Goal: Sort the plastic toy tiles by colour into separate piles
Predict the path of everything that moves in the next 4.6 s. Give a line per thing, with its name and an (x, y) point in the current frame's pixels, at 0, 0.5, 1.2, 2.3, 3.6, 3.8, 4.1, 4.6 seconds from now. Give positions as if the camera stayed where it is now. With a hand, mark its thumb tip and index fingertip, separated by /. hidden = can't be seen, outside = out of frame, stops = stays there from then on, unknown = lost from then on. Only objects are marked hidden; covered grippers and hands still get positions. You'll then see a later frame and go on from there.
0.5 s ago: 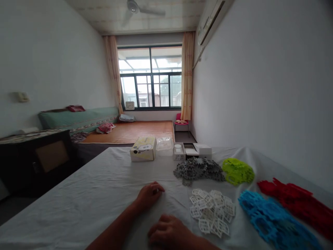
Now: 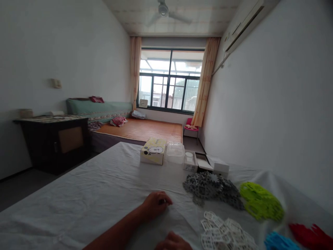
clear plastic container: (175, 156) (175, 156) (175, 156) (175, 156) (175, 156) (175, 156) (176, 162) (165, 171)
clear plastic lid: (175, 149) (175, 149) (175, 149) (175, 149) (178, 148) (177, 153) (172, 161) (148, 174)
left hand: (165, 206)/(172, 206) (167, 206)/(172, 206) (168, 204)/(172, 204) (168, 202)/(173, 202) (175, 161)/(176, 161) (175, 166)/(177, 164) (165, 172)/(171, 167) (125, 187)/(136, 176)

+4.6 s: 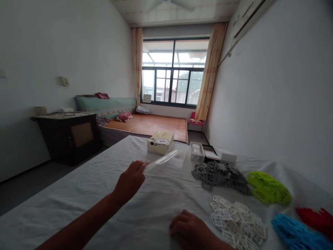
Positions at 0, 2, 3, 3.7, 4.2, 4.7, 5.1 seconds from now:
clear plastic container: (175, 160) (187, 207) (190, 210) (191, 220) stops
clear plastic lid: (160, 161) (139, 181) stops
handful of red tiles: hidden outside outside outside (249, 188) (187, 217) (187, 217)
left hand: (140, 172)/(149, 163) (176, 185)/(173, 175) (178, 184)/(173, 174) (175, 184)/(173, 178) (180, 180)/(181, 173) (174, 179)/(181, 177) (176, 180)/(182, 178)
right hand: (180, 234)/(172, 237) outside outside outside (246, 185)/(244, 173) (186, 210)/(185, 181) (219, 214)/(211, 194)

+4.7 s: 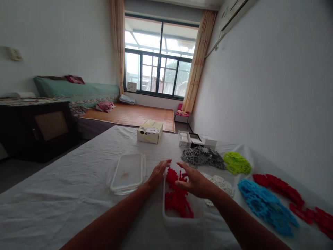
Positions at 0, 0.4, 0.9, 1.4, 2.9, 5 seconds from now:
handful of red tiles: hidden hidden (321, 217) (308, 212) (181, 189) hidden
handful of red tiles: hidden hidden hidden hidden (283, 185) (276, 166)
right hand: (177, 184)/(176, 163) (204, 183)/(198, 169) (307, 214)/(319, 204) (293, 206)/(297, 200) (185, 200)/(177, 182) (278, 174)/(271, 161)

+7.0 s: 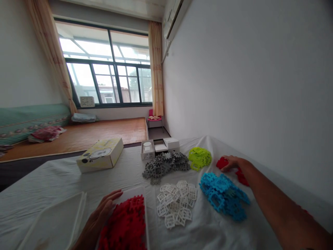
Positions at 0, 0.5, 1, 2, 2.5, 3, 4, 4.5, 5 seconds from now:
handful of red tiles: (224, 164) (222, 165) (222, 165) (126, 212) hidden hidden hidden hidden hidden
handful of red tiles: hidden hidden hidden (232, 214) (232, 214) hidden (233, 170) (223, 159) (211, 161)
right hand: (225, 171)/(222, 158) (222, 170)/(219, 161) (224, 172)/(217, 164) (129, 221)/(130, 201) outside unknown

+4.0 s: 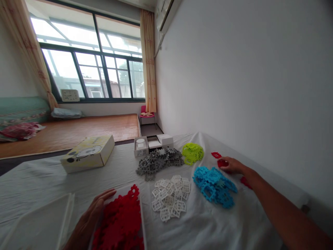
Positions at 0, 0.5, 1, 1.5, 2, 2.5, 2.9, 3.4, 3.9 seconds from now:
clear plastic lid: (42, 224) (42, 224) (42, 224) (42, 224) (42, 224) (42, 224) (42, 224) (42, 224) outside
handful of red tiles: (223, 164) (214, 154) (204, 156) (110, 231) hidden hidden hidden hidden hidden
red plastic tile: (246, 183) (246, 183) (246, 183) (246, 183) (246, 183) (207, 195) (142, 216) hidden hidden
left hand: (103, 200)/(114, 193) (103, 201)/(114, 194) (102, 201)/(116, 195) (101, 204)/(116, 197) (101, 203)/(116, 195) (102, 202)/(116, 195) (102, 205)/(116, 197) (96, 208)/(107, 197) (61, 227)/(76, 210)
right hand: (222, 168)/(219, 162) (212, 155)/(213, 153) (202, 160)/(200, 153) (110, 237)/(108, 212) (160, 209)/(154, 201) unknown

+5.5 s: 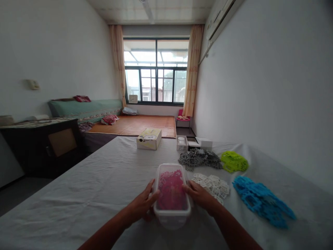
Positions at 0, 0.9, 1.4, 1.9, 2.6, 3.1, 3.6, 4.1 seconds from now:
clear plastic container: (172, 200) (283, 186) (316, 204) outside stops
clear plastic lid: (172, 187) (285, 179) (319, 196) outside stops
open white box with round insert: (182, 143) (182, 143) (182, 143) (182, 143) (182, 143) (179, 145) (172, 192) (173, 195)
left hand: (158, 190)/(155, 179) (185, 185)/(186, 176) (180, 179)/(179, 177) (174, 167)/(174, 166) (165, 170)/(170, 167) (164, 170)/(169, 167) (155, 160)/(159, 161) (164, 174)/(167, 173)
right hand: (183, 187)/(183, 190) (305, 184)/(287, 172) unknown

